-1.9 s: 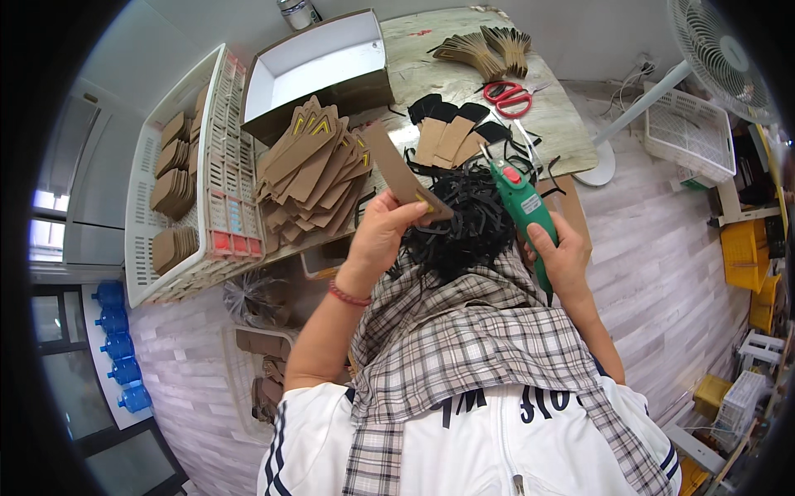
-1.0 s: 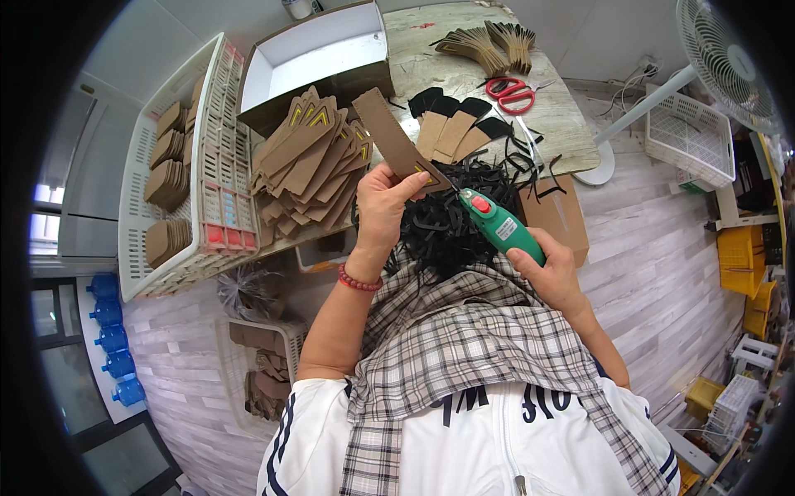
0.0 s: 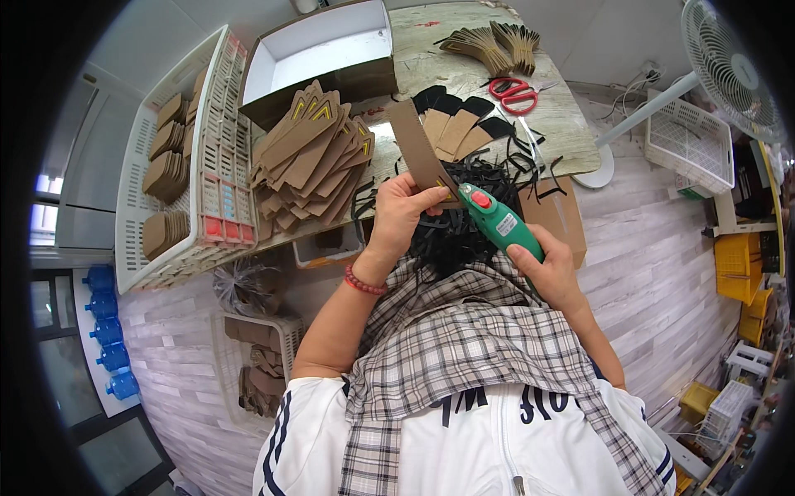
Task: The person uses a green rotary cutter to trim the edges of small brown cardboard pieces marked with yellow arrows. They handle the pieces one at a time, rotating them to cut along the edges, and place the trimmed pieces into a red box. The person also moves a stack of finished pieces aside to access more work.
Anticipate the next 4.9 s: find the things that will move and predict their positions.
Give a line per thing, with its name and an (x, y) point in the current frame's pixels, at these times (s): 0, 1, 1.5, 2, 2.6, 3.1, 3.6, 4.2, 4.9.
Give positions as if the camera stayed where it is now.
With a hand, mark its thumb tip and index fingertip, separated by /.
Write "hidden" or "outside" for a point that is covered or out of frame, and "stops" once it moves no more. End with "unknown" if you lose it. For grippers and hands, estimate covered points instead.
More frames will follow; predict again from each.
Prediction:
green electric cutter: (502, 223) (539, 212) (525, 186) (512, 193) (518, 190) (523, 189) (523, 195) (529, 193) (515, 197)
brown cardboard strip with yellow arrow: (419, 153) (296, 135) stops
brown cardboard strip with yellow arrow: hidden (449, 121) (443, 117) (459, 149) (473, 162) (465, 169) (450, 156) (438, 165) (410, 156)
left hand: (443, 189)/(444, 185) (478, 117)/(469, 107) (436, 96)/(440, 94) (434, 116)/(435, 116) (456, 127)/(458, 128) (460, 131)/(465, 131) (460, 129)/(464, 134) (467, 147)/(465, 150) (439, 149)/(432, 150)
right hand: (509, 250)/(513, 234) (540, 229)/(538, 227) (525, 203)/(526, 203) (513, 211)/(514, 211) (518, 209)/(518, 206) (524, 208)/(522, 206) (525, 212)/(523, 208) (531, 212)/(529, 208) (521, 216)/(521, 207)

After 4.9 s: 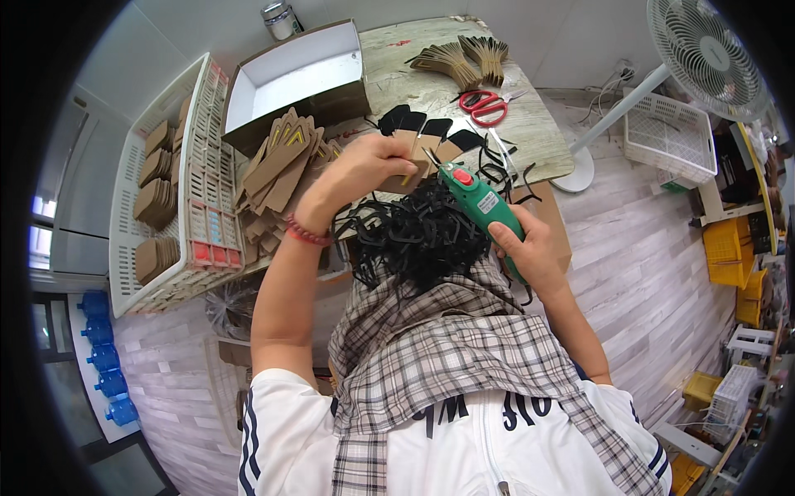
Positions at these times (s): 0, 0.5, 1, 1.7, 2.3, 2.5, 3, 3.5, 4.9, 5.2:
green electric cutter: (486, 207) (505, 210) (495, 201) (490, 201) (498, 198) (498, 201) (499, 202) (503, 203) (487, 207) (484, 211)
brown cardboard strip with yellow arrow: (379, 176) (270, 170) stops
brown cardboard strip with yellow arrow: hidden (394, 139) (392, 130) (443, 169) (440, 180) (428, 171) (420, 178) (408, 176) (415, 180) (430, 178)
left hand: (408, 167)/(402, 168) (406, 128)/(397, 120) (387, 120)/(386, 119) (417, 134)/(419, 135) (435, 146)/(437, 146) (432, 140)/(434, 141) (438, 151)/(442, 152) (438, 161)/(437, 157) (415, 147)/(410, 143) (418, 150)/(405, 144)
right hand: (492, 225)/(493, 217) (509, 226)/(507, 229) (497, 217)/(499, 218) (491, 219)/(494, 216) (500, 216)/(500, 214) (500, 219)/(500, 216) (501, 220)/(500, 216) (505, 222)/(506, 214) (490, 224)/(491, 222) (486, 229)/(489, 225)

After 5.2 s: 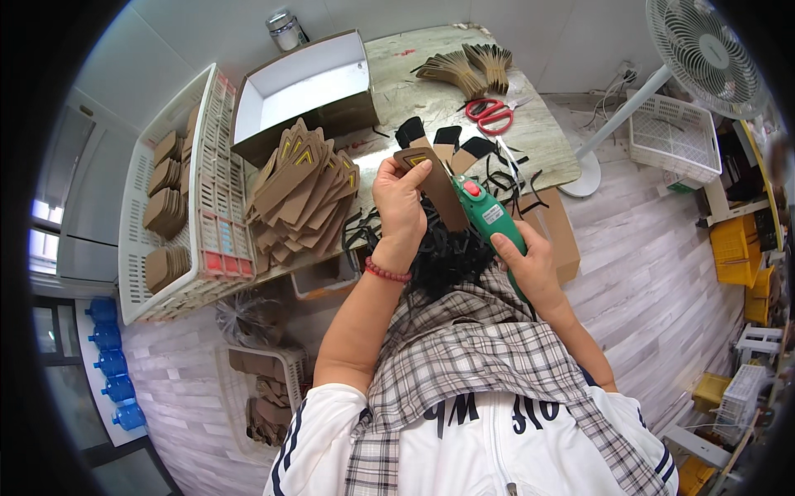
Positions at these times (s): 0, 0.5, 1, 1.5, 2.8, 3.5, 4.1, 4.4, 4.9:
green electric cutter: (492, 219) (493, 219) (495, 213) (513, 217) (489, 208) (499, 207) stops
brown cardboard strip with yellow arrow: (439, 188) (445, 191) (450, 209) (290, 161) (277, 183) stops
brown cardboard strip with yellow arrow: hidden hidden hidden (445, 160) (429, 171) (456, 188) (429, 183) (426, 191) (412, 189)
left hand: (426, 161)/(413, 155) (434, 165)/(419, 156) (444, 176)/(438, 165) (305, 131)/(292, 116) (410, 143)/(409, 143) (442, 162)/(443, 160) (429, 161)/(435, 158) (434, 169)/(439, 166) (429, 171)/(431, 167)
right hand: (495, 238)/(497, 233) (496, 238)/(499, 233) (498, 231)/(500, 225) (515, 233)/(515, 232) (491, 226)/(496, 226) (501, 224)/(502, 223) (500, 229)/(502, 226) (500, 229)/(500, 224) (505, 227)/(506, 220)

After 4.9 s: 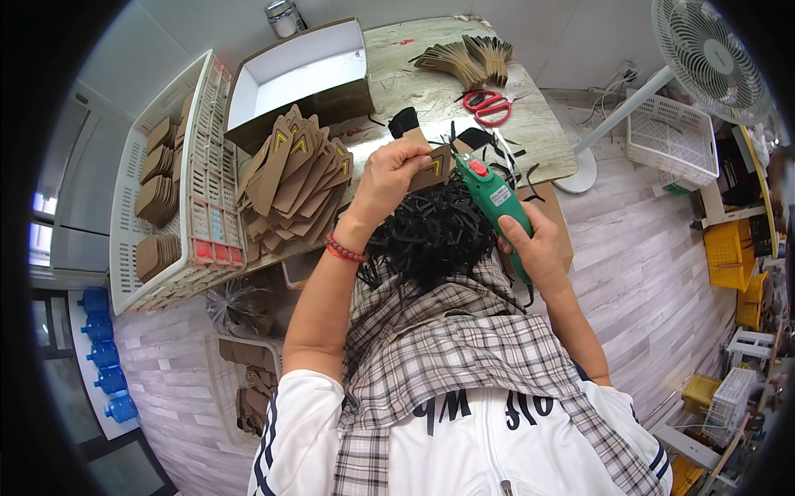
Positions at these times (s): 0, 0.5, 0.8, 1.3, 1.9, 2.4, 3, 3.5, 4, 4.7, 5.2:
green electric cutter: (498, 201) (497, 200) (498, 203) (529, 208) (486, 197) (497, 195) (502, 197) (503, 196) (504, 198) (498, 200) (506, 205)
brown cardboard strip with yellow arrow: (406, 177) (391, 161) (296, 148) (275, 158) (275, 158) (275, 158) (275, 158) (275, 158) (275, 158) hidden hidden
brown cardboard strip with yellow arrow: hidden hidden (458, 153) (463, 151) (422, 151) (451, 166) (433, 159) (432, 171) (413, 169) (275, 155) (266, 162)
left hand: (425, 160)/(426, 156) (423, 153)/(420, 151) (324, 122)/(327, 123) (474, 150)/(471, 139) (404, 125)/(405, 126) (437, 140)/(437, 140) (431, 138)/(435, 136) (440, 150)/(446, 150) (432, 152)/(432, 149) (289, 128)/(290, 132) (423, 135)/(397, 123)
right hand: (501, 219)/(501, 212) (502, 221)/(503, 212) (503, 222)/(503, 216) (532, 222)/(528, 224) (487, 215)/(491, 216) (497, 214)/(499, 211) (504, 215)/(503, 213) (505, 214)/(505, 210) (508, 218)/(510, 210) (503, 218)/(502, 213) (510, 222)/(509, 222)

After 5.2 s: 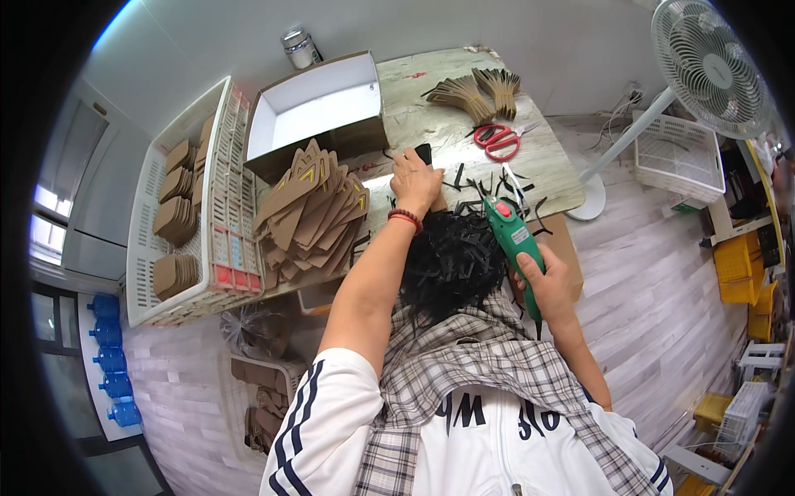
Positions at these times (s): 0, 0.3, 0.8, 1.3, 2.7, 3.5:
green electric cutter: (515, 239) (511, 238) (498, 230) (506, 229) (517, 230) (517, 238)
brown cardboard strip with yellow arrow: (430, 180) (422, 172) (433, 183) (461, 196) (445, 209) (412, 189)
left hand: (436, 169)/(411, 157) (424, 172)/(415, 169) (420, 159)/(418, 154) (444, 168)/(442, 167) (459, 187)/(462, 185) (446, 182)/(440, 181)
right hand: (519, 256)/(519, 256) (515, 254)/(513, 254) (498, 247)/(500, 249) (507, 246)/(509, 243) (517, 249)/(517, 243) (521, 257)/(523, 246)

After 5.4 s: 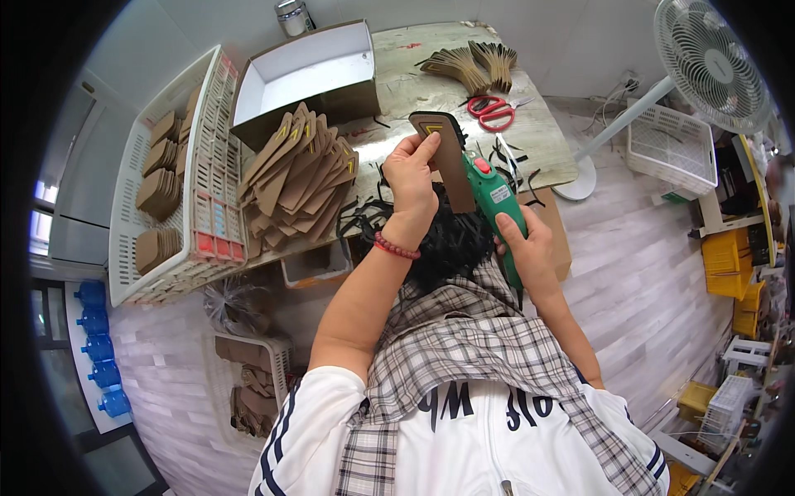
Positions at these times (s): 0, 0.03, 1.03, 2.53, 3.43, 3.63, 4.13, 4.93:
green electric cutter: (498, 200) (499, 200) (500, 202) (504, 201) (510, 212) (515, 209) (495, 201) (506, 198)
brown cardboard strip with yellow arrow: (450, 162) (451, 165) (424, 163) (313, 132) (275, 146) stops
brown cardboard strip with yellow arrow: hidden hidden hidden (438, 157) (434, 148) (431, 134) (437, 157) (464, 173)
left hand: (433, 135)/(435, 134) (435, 136)/(436, 135) (429, 139)/(437, 140) (338, 115)/(341, 111) (435, 145)/(431, 132) (426, 136)/(424, 127) (423, 131)/(418, 127) (452, 150)/(449, 149)
right hand: (498, 216)/(498, 214) (499, 217)/(499, 214) (501, 219)/(501, 218) (508, 220)/(507, 215) (514, 225)/(512, 230) (516, 224)/(513, 228) (496, 218)/(498, 220) (505, 214)/(505, 214)

